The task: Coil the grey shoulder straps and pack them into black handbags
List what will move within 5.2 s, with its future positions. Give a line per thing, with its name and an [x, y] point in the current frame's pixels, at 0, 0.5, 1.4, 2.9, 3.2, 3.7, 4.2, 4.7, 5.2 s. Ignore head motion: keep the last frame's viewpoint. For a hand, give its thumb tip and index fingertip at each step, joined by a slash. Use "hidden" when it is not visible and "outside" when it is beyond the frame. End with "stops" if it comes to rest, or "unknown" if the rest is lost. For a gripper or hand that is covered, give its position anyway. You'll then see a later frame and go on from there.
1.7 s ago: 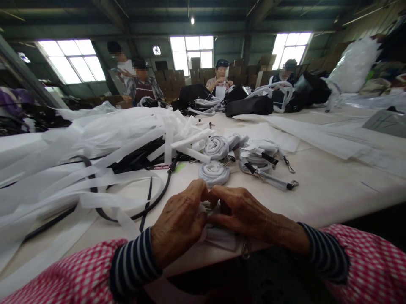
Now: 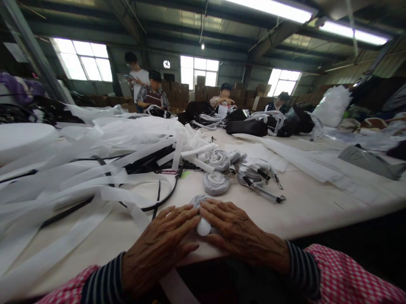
coiled grey shoulder strap: [204, 216] [200, 218] [210, 218] [212, 206] [213, 215] [207, 214] [201, 209] [226, 203] [226, 203]
black handbag with wrapped handles: hidden hidden hidden [148, 93] [148, 93] [148, 93] [148, 93] [148, 93] [228, 133]
left hand: [193, 243]/[202, 219] [160, 238]/[170, 218] [207, 218]/[210, 216] [206, 218]/[207, 214] [206, 219]/[211, 216] [202, 208]/[203, 203] [188, 180]/[190, 180] [192, 170]/[192, 174] [194, 182]/[196, 185]
right hand: [206, 239]/[198, 213] [191, 262]/[187, 206] [218, 210]/[216, 209] [215, 209]/[213, 205] [216, 207]/[215, 204] [215, 199]/[215, 192] [207, 213]/[199, 203] [239, 192]/[237, 182] [229, 148]/[232, 141]

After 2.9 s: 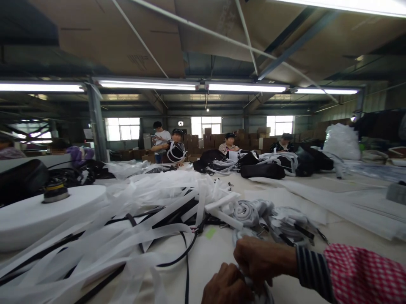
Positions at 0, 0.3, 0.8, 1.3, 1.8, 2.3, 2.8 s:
coiled grey shoulder strap: [252, 283] [258, 300] [251, 298] [238, 288] [269, 277] stops
black handbag with wrapped handles: [177, 153] [177, 153] [177, 153] [177, 153] [177, 153] [249, 182] [255, 164]
left hand: outside/[248, 298] outside/[257, 302] [244, 286]/[244, 278] [224, 243]/[225, 242] [221, 227]/[219, 231] [223, 242]/[225, 246] [227, 243]/[225, 241]
right hand: [261, 289]/[256, 280] [260, 284]/[259, 280] [259, 270]/[255, 259] [248, 295]/[236, 277] [284, 259]/[276, 243] [252, 196]/[253, 187] [259, 123]/[264, 130]

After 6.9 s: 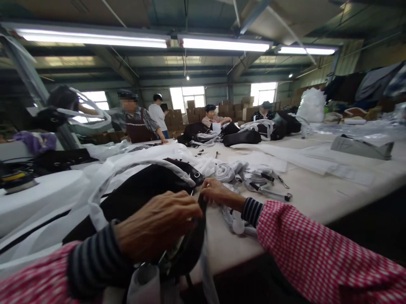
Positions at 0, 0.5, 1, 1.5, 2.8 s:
black handbag with wrapped handles: [143, 215] [160, 219] [171, 223] [181, 226] [162, 227]
left hand: [188, 220]/[191, 222] [183, 211]/[193, 212] [186, 194]/[187, 196] [190, 199]/[199, 191] [177, 215]/[162, 230]
right hand: [202, 192]/[201, 193] [197, 200]/[196, 194] [208, 199]/[203, 194] [216, 203]/[211, 205] [209, 223]/[195, 214]

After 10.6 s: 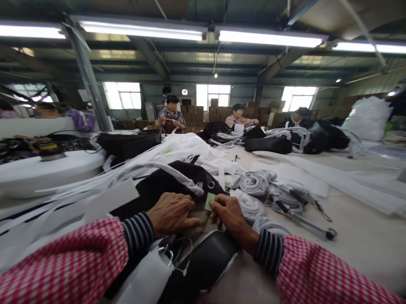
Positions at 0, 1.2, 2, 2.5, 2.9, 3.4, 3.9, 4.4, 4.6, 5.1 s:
black handbag with wrapped handles: [178, 228] [185, 230] [187, 236] [172, 244] [175, 244] [177, 242] [179, 233] [184, 237] [191, 236] [188, 232]
left hand: [203, 222]/[187, 219] [195, 205]/[191, 212] [197, 232]/[199, 228] [193, 225]/[184, 242] [191, 215]/[185, 230] [190, 211]/[179, 232] [190, 212]/[181, 231] [190, 226]/[198, 226] [208, 207]/[210, 206] [213, 203]/[214, 207]
right hand: [210, 203]/[211, 210] [206, 206]/[206, 210] [217, 222]/[209, 220] [194, 281]/[203, 279] [189, 282]/[185, 284] [184, 295]/[186, 282] [182, 292]/[193, 274] [216, 203]/[219, 205] [217, 205]/[220, 207] [226, 210]/[221, 210]

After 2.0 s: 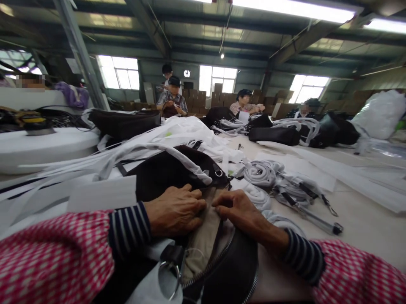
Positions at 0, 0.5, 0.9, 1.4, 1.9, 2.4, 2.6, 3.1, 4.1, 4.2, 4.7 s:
black handbag with wrapped handles: [187, 224] [172, 233] [176, 233] [177, 231] [180, 221] [184, 224] [191, 224] [189, 219] [176, 221] stops
left hand: [198, 220]/[200, 216] [196, 214]/[185, 231] [194, 203]/[187, 219] [193, 199]/[180, 221] [193, 200]/[182, 219] [191, 213]/[200, 214] [210, 195]/[213, 195] [216, 191]/[216, 195] [217, 190]/[216, 197] [215, 189]/[215, 194] [213, 190]/[213, 193]
right hand: [220, 211]/[212, 209] [195, 272]/[205, 270] [190, 271]/[185, 274] [183, 284]/[186, 271] [181, 280]/[194, 263] [218, 191]/[222, 193] [220, 193]/[224, 196] [229, 199]/[224, 199] [238, 193]/[232, 189] [225, 190]/[223, 193] [229, 205]/[231, 210]

